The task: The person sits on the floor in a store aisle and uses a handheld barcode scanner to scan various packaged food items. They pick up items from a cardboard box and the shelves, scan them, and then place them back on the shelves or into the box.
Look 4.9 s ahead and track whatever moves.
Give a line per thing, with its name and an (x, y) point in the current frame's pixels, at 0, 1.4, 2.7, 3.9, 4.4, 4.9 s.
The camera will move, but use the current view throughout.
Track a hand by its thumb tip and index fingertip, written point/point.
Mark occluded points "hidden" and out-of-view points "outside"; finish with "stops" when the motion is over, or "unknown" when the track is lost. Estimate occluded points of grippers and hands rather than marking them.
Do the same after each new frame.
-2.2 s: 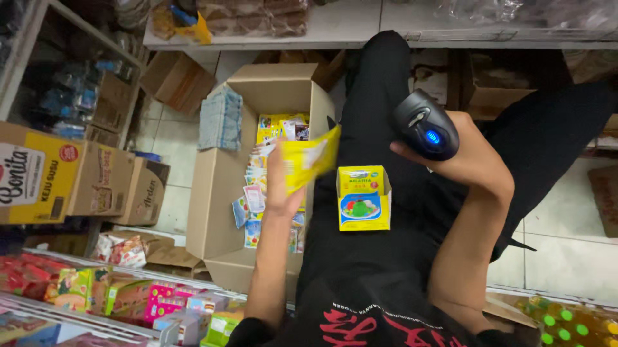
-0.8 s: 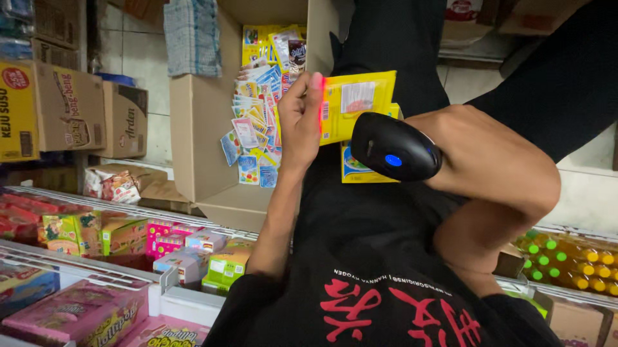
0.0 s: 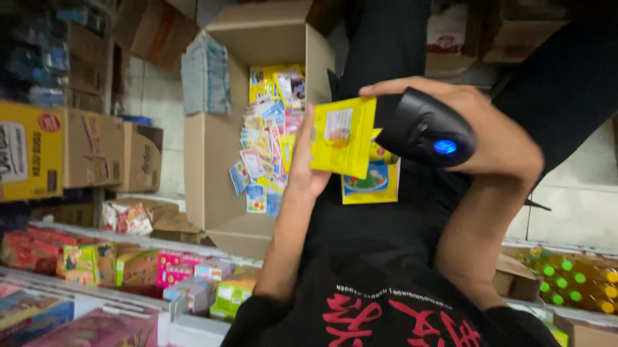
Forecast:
black handheld barcode scanner: (427, 130) (381, 126) (405, 98) (377, 152) (358, 156) (386, 123)
yellow Agaria sachet: (343, 136) (358, 166) stops
yellow Agaria sachet: (289, 152) (293, 164) (350, 131) (288, 111) (333, 123) (280, 106)
left hand: (308, 115)/(328, 113) (298, 173)/(282, 163) (333, 147)/(326, 119) (276, 116)/(277, 126) (303, 124)/(302, 135) (252, 122)/(268, 106)
right hand: (404, 157)/(383, 110) (387, 156)/(389, 141) (373, 128)/(378, 114) (386, 172)/(386, 157) (375, 169)/(373, 160) (394, 149)/(390, 126)

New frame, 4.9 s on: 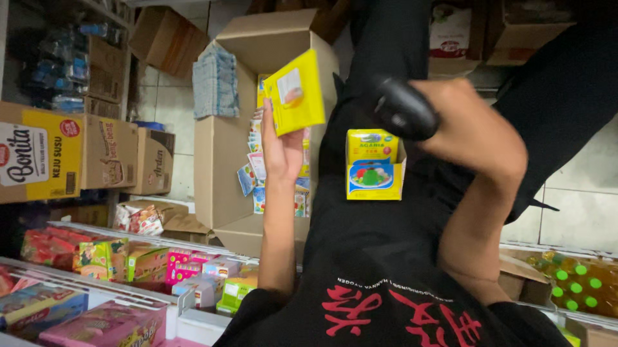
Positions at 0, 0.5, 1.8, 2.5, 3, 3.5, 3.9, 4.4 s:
black handheld barcode scanner: (401, 108) (424, 91) (415, 113) (359, 145) (398, 128) (465, 60) (468, 58) (594, 29)
yellow Agaria sachet: (295, 93) (312, 125) (367, 154) stops
yellow Agaria sachet: hidden hidden (301, 160) (296, 168) (287, 103) (373, 74) (384, 92) (446, 85)
left hand: (266, 108)/(283, 93) (312, 128)/(322, 122) (293, 136)/(287, 128) (292, 164)/(283, 149) (275, 105)/(267, 93) (332, 83)/(319, 79) (343, 102)/(332, 103) (364, 98)/(359, 71)
right hand: (408, 135)/(405, 111) (423, 121)/(427, 96) (406, 146)/(413, 129) (357, 173)/(365, 167) (385, 154)/(391, 134) (411, 97)/(426, 74) (424, 104)/(437, 77) (503, 62)/(526, 47)

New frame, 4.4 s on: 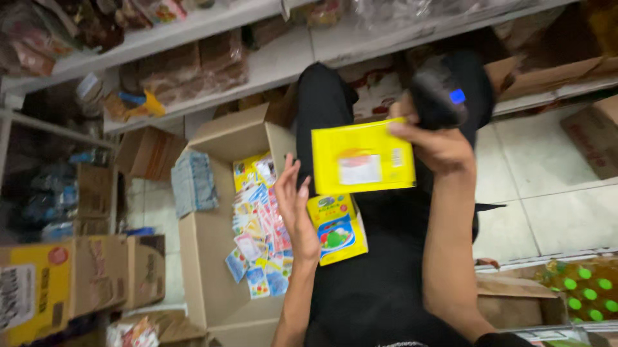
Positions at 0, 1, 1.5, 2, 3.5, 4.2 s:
black handheld barcode scanner: (439, 96) (385, 97) (426, 93) (417, 91) (369, 204) (512, 40)
yellow Agaria display box: (338, 236) (338, 236) (338, 236) (338, 236) (344, 244) (433, 98)
yellow Agaria sachet: (331, 210) (331, 210) (331, 210) (331, 210) (331, 210) (432, 68)
yellow Agaria sachet: (363, 157) (358, 144) (386, 130) (392, 115) (390, 86) outside
left hand: (303, 188)/(294, 167) (371, 142)/(358, 112) (385, 117)/(377, 113) (403, 106)/(404, 99) (379, 69)/(374, 61) (377, 14)/outside
right hand: (392, 132)/(405, 117) (365, 117)/(376, 104) (397, 118)/(406, 105) (393, 101)/(398, 100) (357, 235)/(361, 210) (453, 83)/(473, 48)

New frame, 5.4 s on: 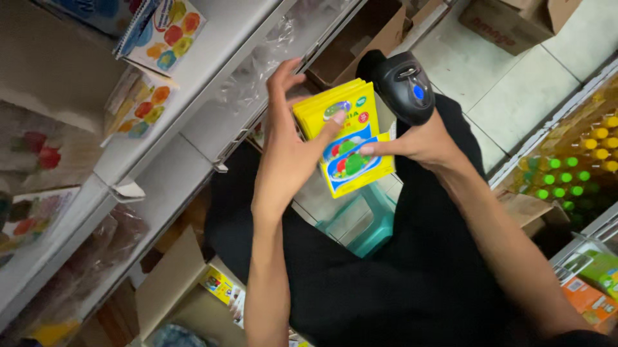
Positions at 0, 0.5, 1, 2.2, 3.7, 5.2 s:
black handheld barcode scanner: (404, 87) (385, 79) (341, 129) hidden hidden (279, 325)
yellow Agaria display box: (353, 159) (332, 125) (336, 194) hidden hidden hidden
yellow Agaria sachet: (340, 118) (323, 95) (311, 181) hidden hidden hidden
left hand: (346, 124)/(291, 57) (344, 153)/(281, 85) (350, 257)/(285, 190) unknown
right hand: (365, 149)/(370, 88) (362, 96)/(368, 80) (327, 154)/(338, 130) unknown

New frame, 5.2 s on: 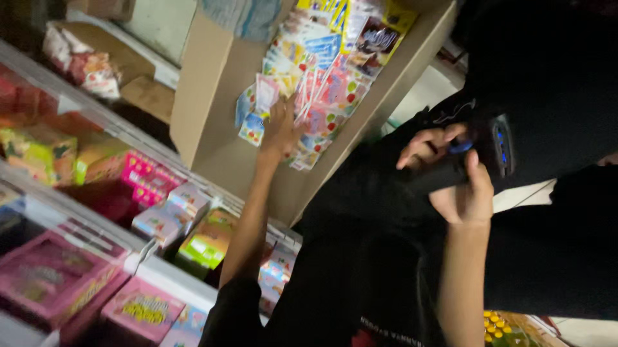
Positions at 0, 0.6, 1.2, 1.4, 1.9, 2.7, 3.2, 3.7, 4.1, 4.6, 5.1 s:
black handheld barcode scanner: (480, 152) (398, 119) (388, 121) (384, 114) (385, 112) (487, 145) outside outside outside outside outside
brown chocolate Nutrijell sachet: (376, 44) (376, 44) (376, 44) (376, 44) (351, 23) (469, 72) outside outside outside outside outside
left hand: (310, 126)/(294, 94) (336, 123)/(294, 97) (341, 112)/(298, 84) (334, 79)/(295, 54) (341, 31)/(334, 14) (455, 83)/(443, 60) outside outside outside outside outside
right hand: (473, 159)/(442, 148) (364, 135)/(356, 117) (349, 136)/(353, 119) (346, 131)/(350, 114) (343, 128)/(348, 111) (449, 132)/(459, 125) outside outside outside outside outside

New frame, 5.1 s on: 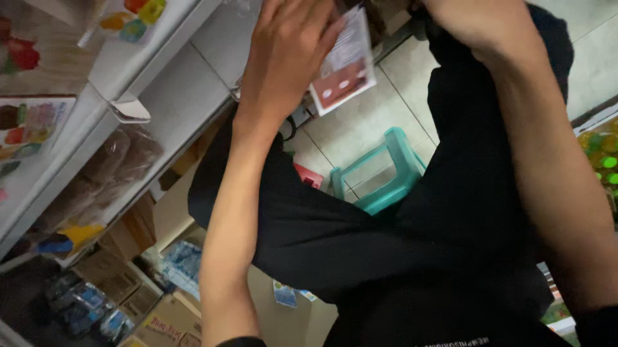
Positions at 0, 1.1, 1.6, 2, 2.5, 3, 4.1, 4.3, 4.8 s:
black handheld barcode scanner: (439, 29) (395, 12) (398, 15) (395, 43) (317, 113) outside outside outside outside
brown chocolate Nutrijell sachet: (341, 61) (320, 62) (324, 64) (328, 69) (240, 256) outside outside outside outside
left hand: (341, 31)/(336, 27) (307, 26)/(306, 20) (308, 27)/(301, 26) unknown
right hand: outside/(411, 6) (359, 52)/(377, 36) (366, 36)/(380, 22) (359, 35)/(369, 31) (314, 153)/(314, 137) outside outside outside outside

